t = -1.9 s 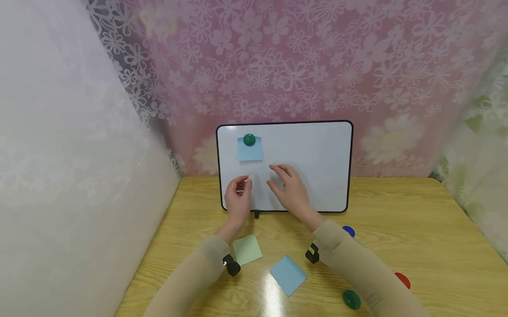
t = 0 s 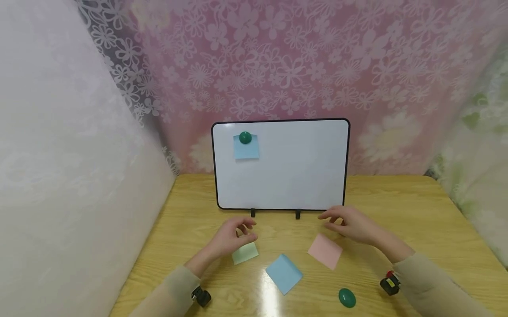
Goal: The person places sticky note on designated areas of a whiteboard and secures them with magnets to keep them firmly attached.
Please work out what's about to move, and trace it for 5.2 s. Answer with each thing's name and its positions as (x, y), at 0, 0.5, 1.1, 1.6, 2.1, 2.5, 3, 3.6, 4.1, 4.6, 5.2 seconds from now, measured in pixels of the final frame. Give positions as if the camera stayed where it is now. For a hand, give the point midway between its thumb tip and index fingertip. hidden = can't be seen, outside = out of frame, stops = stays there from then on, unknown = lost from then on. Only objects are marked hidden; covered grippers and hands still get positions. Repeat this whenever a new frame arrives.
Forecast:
left hand: (262, 229) (265, 236) (275, 242) (284, 250) (292, 256) stops
right hand: (327, 221) (345, 232) (362, 244) (364, 247) (350, 234) stops

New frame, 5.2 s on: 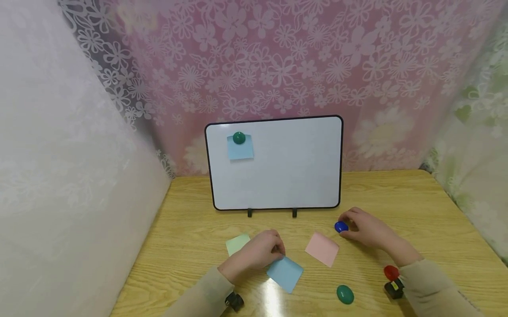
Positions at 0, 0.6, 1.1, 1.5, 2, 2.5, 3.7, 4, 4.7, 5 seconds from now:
blue sticky note: (285, 273) (287, 268) (281, 257) (282, 251) (280, 240) (278, 235) (274, 229) (274, 220) (279, 205) (282, 201)
blue round magnet: (341, 227) (342, 226) (343, 225) (342, 222) (341, 220) (341, 217) (344, 214) (337, 211) (323, 204) (319, 202)
left hand: (288, 256) (288, 251) (288, 240) (286, 234) (278, 227) (276, 222) (270, 217) (271, 210) (275, 194) (278, 191)
right hand: (344, 229) (344, 227) (345, 226) (344, 224) (342, 220) (344, 218) (346, 214) (340, 212) (327, 206) (323, 203)

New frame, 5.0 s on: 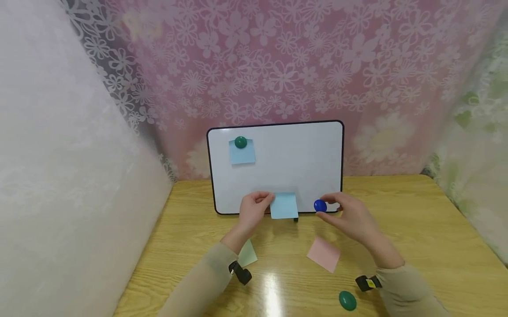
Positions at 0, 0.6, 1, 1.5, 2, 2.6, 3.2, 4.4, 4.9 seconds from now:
blue sticky note: (283, 205) (291, 202) (291, 196) (292, 191) (292, 180) (290, 170) (287, 162) (287, 154) (287, 153)
blue round magnet: (320, 206) (311, 203) (307, 196) (303, 184) (301, 174) (296, 165) (294, 156) (289, 146) (288, 144)
left hand: (280, 195) (286, 193) (287, 186) (290, 180) (289, 171) (286, 159) (285, 151) (282, 141) (283, 142)
right hand: (324, 208) (315, 204) (311, 197) (308, 186) (306, 176) (302, 167) (300, 157) (295, 147) (294, 146)

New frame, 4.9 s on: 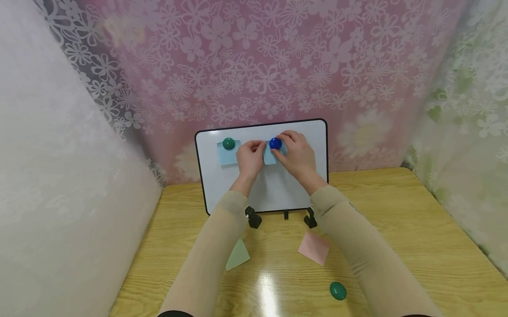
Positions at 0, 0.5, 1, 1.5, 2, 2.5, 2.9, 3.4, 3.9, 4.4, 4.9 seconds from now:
left hand: (270, 142) (269, 141) (269, 142) (268, 142) (266, 147) (271, 168) (273, 186) (272, 201) (273, 213) (268, 220) (268, 225)
right hand: (281, 144) (279, 143) (280, 141) (280, 141) (281, 142) (280, 164) (275, 185) (283, 191) (291, 202) (308, 211) (330, 219)

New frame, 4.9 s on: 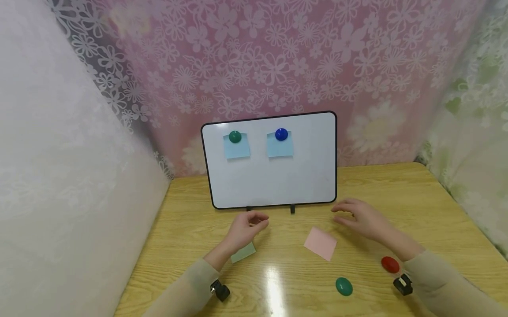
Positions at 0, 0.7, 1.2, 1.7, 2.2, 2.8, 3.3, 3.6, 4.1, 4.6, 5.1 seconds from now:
left hand: (274, 220) (283, 224) (308, 228) (287, 229) (265, 229) (251, 231) (248, 232) (247, 233) stops
right hand: (338, 215) (348, 237) (347, 248) (373, 258) (383, 265) (391, 268) (392, 267) stops

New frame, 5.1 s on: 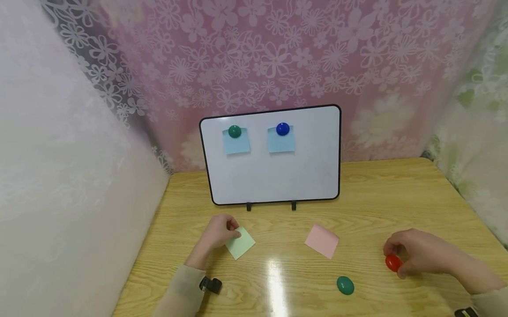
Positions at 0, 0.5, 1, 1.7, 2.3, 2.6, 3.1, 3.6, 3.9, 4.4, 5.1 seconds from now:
light green sticky note: (240, 242) (239, 241) (239, 241) (239, 240) (239, 232) (239, 232) (242, 232) (244, 226) (244, 222) (244, 216) (244, 207)
red round magnet: (394, 263) (393, 263) (391, 262) (390, 258) (379, 249) (368, 243) (349, 231) (333, 222) (326, 216) (312, 212) (294, 205)
left hand: (244, 231) (244, 230) (243, 230) (242, 228) (240, 221) (239, 223) (241, 222) (243, 217) (243, 214) (242, 210) (241, 201)
right hand: (397, 265) (396, 264) (393, 262) (391, 259) (380, 251) (368, 245) (350, 233) (336, 224) (329, 219) (316, 214) (297, 206)

